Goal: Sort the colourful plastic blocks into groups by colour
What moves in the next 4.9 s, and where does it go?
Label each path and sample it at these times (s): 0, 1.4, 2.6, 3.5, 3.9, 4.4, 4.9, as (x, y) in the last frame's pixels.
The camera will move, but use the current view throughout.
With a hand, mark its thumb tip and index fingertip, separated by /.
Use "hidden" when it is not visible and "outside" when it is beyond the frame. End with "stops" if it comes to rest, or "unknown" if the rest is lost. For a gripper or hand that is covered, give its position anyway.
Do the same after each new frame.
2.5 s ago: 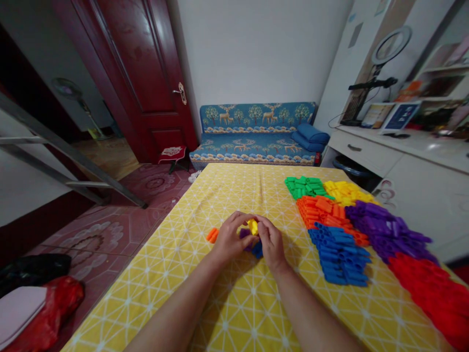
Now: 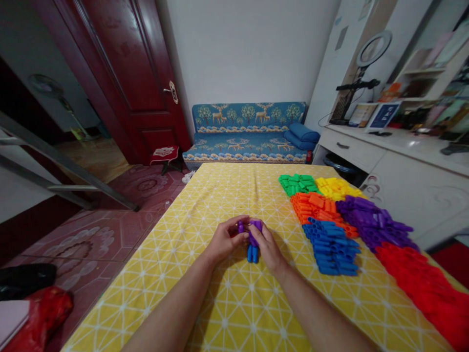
purple plastic block: (240, 227) (236, 222) (240, 237) (235, 234) (231, 233) (234, 236) hidden
purple plastic block: (254, 240) (254, 240) (261, 239) (258, 237) (254, 255) stops
blue plastic block: (253, 254) (253, 254) (253, 238) (247, 233) (246, 231) (277, 226) (345, 242)
left hand: (250, 236)/(249, 218) (246, 227)/(241, 212) (255, 247)/(255, 229) (250, 236)/(250, 233) (248, 232)/(249, 231) (251, 237)/(250, 241) (251, 235)/(250, 238)
right hand: (252, 226)/(247, 222) (382, 214)/(390, 211) (254, 248)/(253, 232) (259, 240)/(260, 234) (258, 240)/(256, 232) (277, 229)/(279, 221) (352, 238)/(349, 233)

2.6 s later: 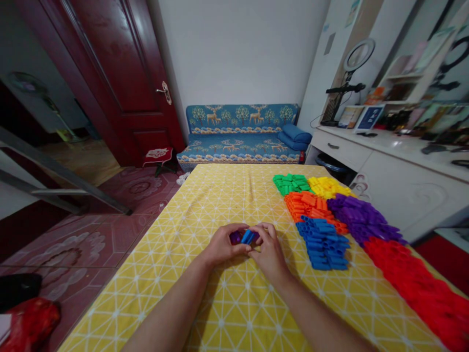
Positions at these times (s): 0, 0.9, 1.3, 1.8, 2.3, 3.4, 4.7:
purple plastic block: (235, 237) (230, 234) (226, 233) (229, 236) hidden (229, 238) (225, 239)
purple plastic block: (256, 238) (253, 236) (249, 254) (249, 254) (249, 254) (255, 249) (230, 233)
blue plastic block: (248, 238) (241, 232) (240, 230) (270, 225) (335, 238) hidden hidden
left hand: (251, 247)/(250, 229) (245, 236)/(245, 233) (243, 231)/(244, 231) (246, 236)/(245, 240) (246, 235)/(245, 238) (230, 219)/(241, 225) (220, 214)/(235, 217)
right hand: (250, 247)/(248, 232) (255, 239)/(255, 233) (253, 239)/(252, 231) (271, 228)/(273, 220) (342, 233)/(339, 229) (254, 253)/(250, 247) (232, 257)/(225, 235)

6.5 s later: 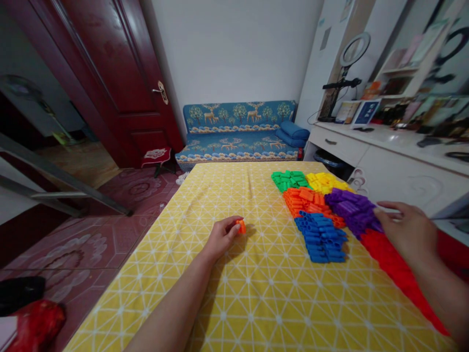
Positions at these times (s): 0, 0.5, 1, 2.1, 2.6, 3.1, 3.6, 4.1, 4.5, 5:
orange plastic block: (240, 227) (247, 243) (254, 247) (332, 209) hidden hidden hidden hidden hidden hidden
pile of red blocks: (399, 269) (399, 269) (399, 269) (399, 269) (328, 260) (282, 254) (249, 249) (255, 241) (255, 241) (257, 280)
pile of blue blocks: (321, 237) (321, 237) (321, 237) (321, 237) (321, 237) (280, 224) (253, 216) (257, 214) (259, 218) hidden
pile of purple blocks: (353, 209) (353, 209) (353, 209) (353, 209) (353, 209) (353, 209) (353, 209) (362, 215) (313, 233) (258, 236)
pile of orange blocks: (306, 201) (306, 201) (306, 201) (306, 201) (306, 201) (306, 201) (306, 201) (306, 201) (282, 207) (243, 193)
left hand: (242, 224)/(244, 220) (248, 236)/(248, 224) (249, 235)/(250, 231) (248, 233)/(248, 230) (248, 233)/(248, 229) (244, 226)/(245, 217) (223, 212)/(226, 207) (226, 211)/(228, 207) (237, 214)/(238, 208) (223, 212)/(229, 206)
right hand: (374, 205)/(375, 207) (247, 250)/(240, 232) (250, 250)/(253, 239) (345, 209)/(345, 206) unknown

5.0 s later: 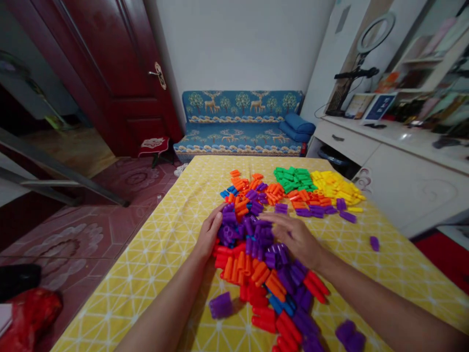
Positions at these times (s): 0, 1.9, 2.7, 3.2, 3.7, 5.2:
pile of red blocks: (256, 293) (221, 269) (221, 269) (221, 269) (221, 269) hidden
pile of purple blocks: (260, 244) (244, 252) (244, 252) (244, 252) (244, 252) hidden
pile of orange blocks: (245, 196) (255, 183) (233, 189) (225, 186) (221, 192) hidden
pile of green blocks: (294, 179) hidden (253, 193) (252, 208) (255, 204) hidden
left hand: (221, 212)/(228, 205) (218, 207)/(222, 202) (212, 207)/(213, 199) unknown

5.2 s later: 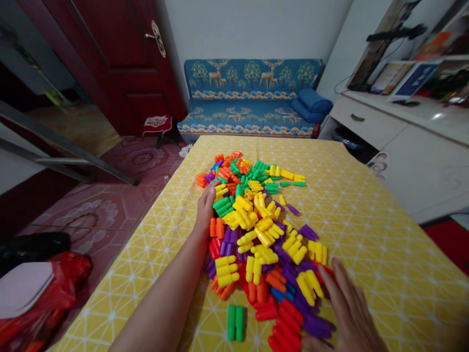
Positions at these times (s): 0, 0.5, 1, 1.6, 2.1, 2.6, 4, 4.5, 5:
heap of mixed-colour blocks: (256, 235) (247, 211) (247, 208) (250, 213) (253, 205) (252, 226) (252, 228) (240, 213) (242, 218)
right hand: (300, 322)/(324, 270) (255, 237)/(264, 205) (267, 191)/(260, 172) (263, 175)/(264, 167) (275, 182)/(260, 176) (277, 158)/(276, 157) unknown

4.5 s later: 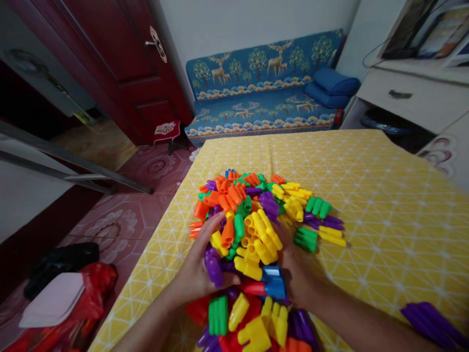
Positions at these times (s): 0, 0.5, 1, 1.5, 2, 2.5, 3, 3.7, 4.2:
heap of mixed-colour blocks: (253, 244) (257, 251) (253, 240) (254, 244) (250, 245) (236, 248) (228, 248) (230, 245) (232, 245)
left hand: (237, 273)/(222, 216) (215, 344)/(234, 302) (239, 346)/(251, 318) (237, 301)/(230, 236) (237, 276)/(234, 238) unknown
right hand: (252, 262)/(259, 215) outside/(325, 297) (267, 339)/(257, 312) (250, 329)/(238, 271) (378, 232)/(373, 207) (276, 196)/(268, 183) (249, 208)/(248, 190) (275, 156)/(277, 155) (255, 165)/(252, 161)

